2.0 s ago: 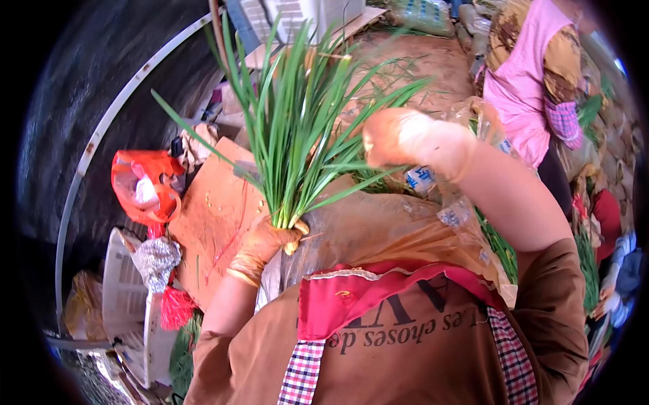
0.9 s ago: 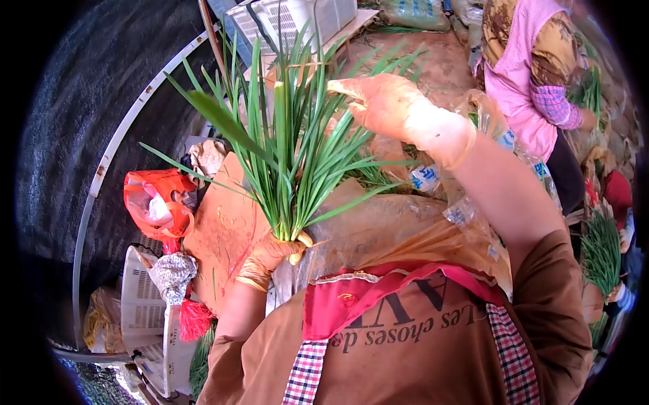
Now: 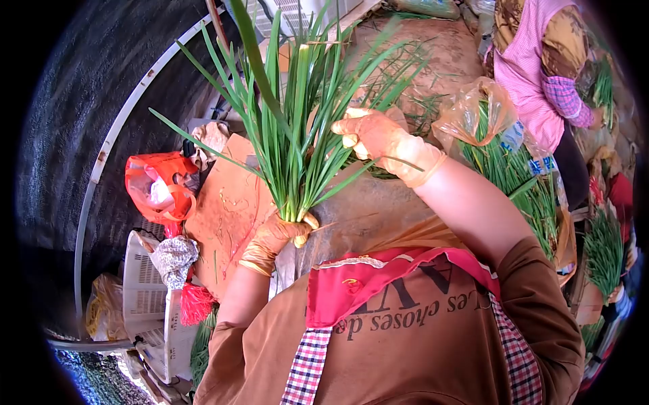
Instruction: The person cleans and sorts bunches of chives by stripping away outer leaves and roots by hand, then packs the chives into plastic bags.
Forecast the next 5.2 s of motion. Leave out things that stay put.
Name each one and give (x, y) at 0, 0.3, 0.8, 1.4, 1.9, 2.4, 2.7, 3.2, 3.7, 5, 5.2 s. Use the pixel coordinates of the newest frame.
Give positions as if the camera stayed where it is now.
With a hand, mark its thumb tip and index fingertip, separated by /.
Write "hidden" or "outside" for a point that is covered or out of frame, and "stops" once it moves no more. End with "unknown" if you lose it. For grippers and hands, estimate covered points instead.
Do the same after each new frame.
trimmed bunch of chives: (294, 147) (290, 143) (298, 143) (283, 149) (287, 154) (289, 158) (298, 158) (302, 158) (313, 157) (254, 112) (294, 88)
left hand: (310, 230)/(314, 224) (306, 229)/(311, 220) (305, 231)/(311, 224) (294, 240)/(301, 226) (297, 245)/(300, 238) (303, 246)/(304, 240) (305, 246)/(307, 233) (307, 243)/(308, 237) (307, 241)/(308, 237) (284, 188)/(282, 187) (318, 157)/(310, 164)
right hand: (334, 125)/(331, 124) (349, 110)/(345, 118) (370, 101)/(372, 104) (406, 88)/(404, 73) (388, 84)/(383, 89) (409, 94)/(400, 91) (383, 32)/(381, 29) (354, 110)/(335, 103) (337, 71)/(321, 56) (422, 68)/(408, 74) (320, 144)/(329, 128)

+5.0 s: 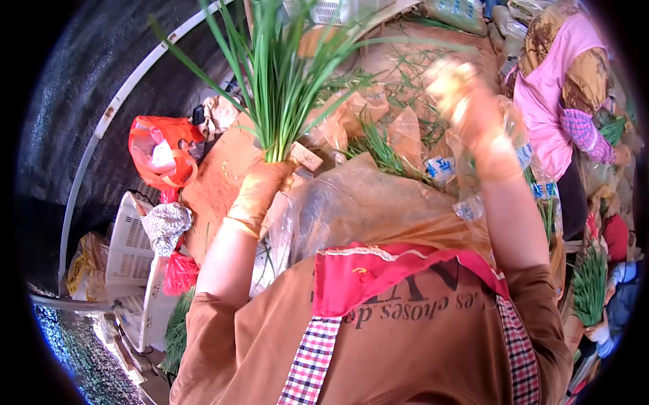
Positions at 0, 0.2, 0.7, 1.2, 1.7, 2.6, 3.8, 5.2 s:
trimmed bunch of chives: (278, 86) (322, 70) (390, 78) (318, 148) (331, 164) (336, 164) (345, 161) (341, 157)
left hand: (295, 167)/(292, 165) (334, 141)/(325, 147) (358, 191)/(372, 178) (294, 231)/(297, 222) (308, 235)/(307, 236) (308, 236)/(308, 239) (311, 230)/(309, 233) (310, 232)/(310, 228)
right hand: (453, 73)/(438, 77) (344, 126)/(351, 114) (351, 125)/(328, 107) (394, 141)/(387, 146) (421, 148)/(431, 145) (378, 139)/(381, 128) (411, 101)/(398, 102) (418, 64)/(425, 63)

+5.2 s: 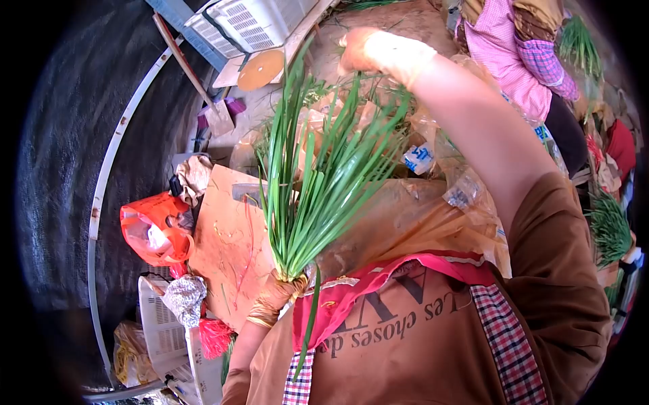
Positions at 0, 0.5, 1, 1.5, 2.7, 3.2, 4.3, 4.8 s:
trimmed bunch of chives: (309, 192) (315, 193) (309, 207) (308, 204) (310, 200) (298, 198) (255, 188) (246, 184)
left hand: (306, 276)/(304, 271) (305, 276)/(304, 268) (307, 279)/(305, 276) (306, 277)/(304, 277) (306, 279)/(304, 277) (296, 277)/(298, 266) (254, 279)/(263, 264) (241, 285)/(243, 256)
right hand: (345, 68)/(353, 62) (327, 70)/(330, 64) (304, 144)/(305, 144) (329, 128)/(333, 120) (364, 107)/(354, 104) (339, 98)/(336, 105) (306, 11)/(315, 10) (329, 61)/(282, 12)

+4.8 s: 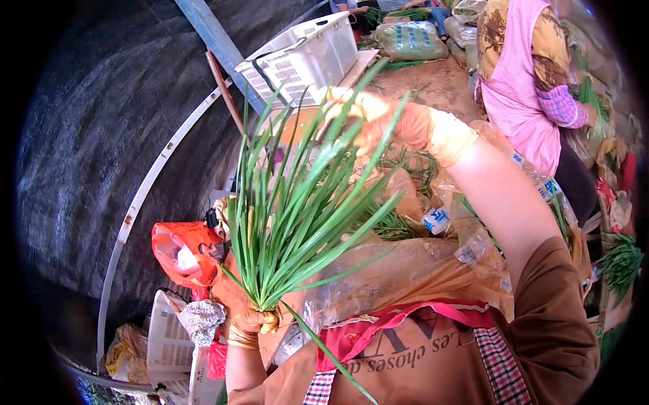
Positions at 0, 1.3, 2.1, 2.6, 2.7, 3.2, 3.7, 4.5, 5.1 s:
trimmed bunch of chives: (286, 228) (237, 177) (255, 291) (257, 288) (256, 290) (261, 292) stops
left hand: (268, 310)/(273, 288) (171, 223)/(169, 215) (272, 311)/(282, 314) (273, 311)/(281, 311) (270, 312)/(277, 310) (258, 329)/(283, 318) (277, 333)/(265, 328) (256, 316)/(260, 316) (237, 308)/(242, 309)
right hand: (362, 145)/(329, 96) (424, 199)/(426, 192) (411, 243)/(410, 237) (411, 245)/(411, 239) (412, 244)/(412, 238) (411, 242)/(412, 240) (412, 238)/(413, 234) (403, 245)/(403, 240) (403, 241)/(401, 240)

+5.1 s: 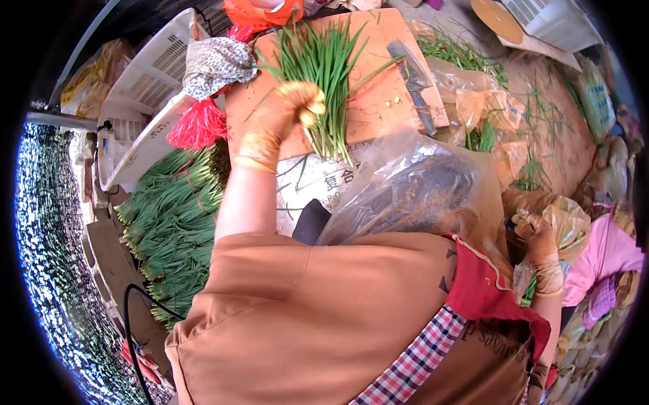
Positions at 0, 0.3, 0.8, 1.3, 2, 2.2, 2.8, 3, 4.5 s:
single chive stalk: hidden hidden (547, 327) (549, 316) (563, 333) (565, 336) (573, 333) (576, 338) (555, 154)
left hand: (314, 87)/(319, 94) outside (524, 303)/(544, 310) (529, 298)/(529, 284) (552, 309)/(553, 306) (545, 304)/(544, 300) (562, 182)/(557, 177) (554, 148)/(560, 135) (556, 175)/(552, 175)
right hand: (523, 224)/(520, 218) (556, 268)/(560, 256) (478, 343)/(487, 336) (530, 308)/(534, 298) (561, 320)/(556, 315) (566, 325)/(562, 319) (574, 332)/(578, 322) (578, 340)/(581, 328) (547, 213)/(541, 201)

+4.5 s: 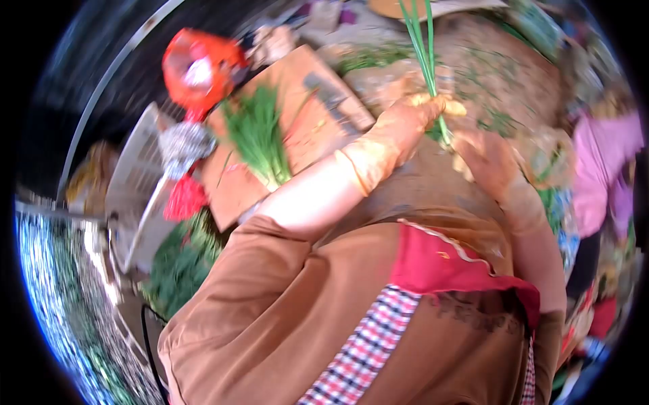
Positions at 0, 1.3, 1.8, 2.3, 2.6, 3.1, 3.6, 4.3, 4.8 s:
untrimmed bunch of chives with weeds: hidden hidden hidden hidden (523, 174) (577, 200) (603, 212) (528, 106) (475, 82)
large orange plastic bag of chives: (548, 192) (573, 207) (560, 193) (528, 201) (552, 188) (538, 214) (558, 165) stops
left hand: (444, 104)/(450, 108) (545, 203)/(555, 198) (537, 105)/(537, 96) (492, 134)/(502, 114) (511, 122)/(510, 118) (497, 130)/(503, 118) (572, 171)/(571, 156) (537, 126)/(539, 101) (467, 76)/(475, 79)
right hand: (460, 145)/(455, 139) (555, 150)/(553, 136) (556, 146)/(548, 147) (537, 147)/(541, 148) (502, 147)/(504, 145) (593, 183)/(587, 178) (637, 199)/(631, 192) (555, 69)/(536, 60) (500, 67)/(490, 62)

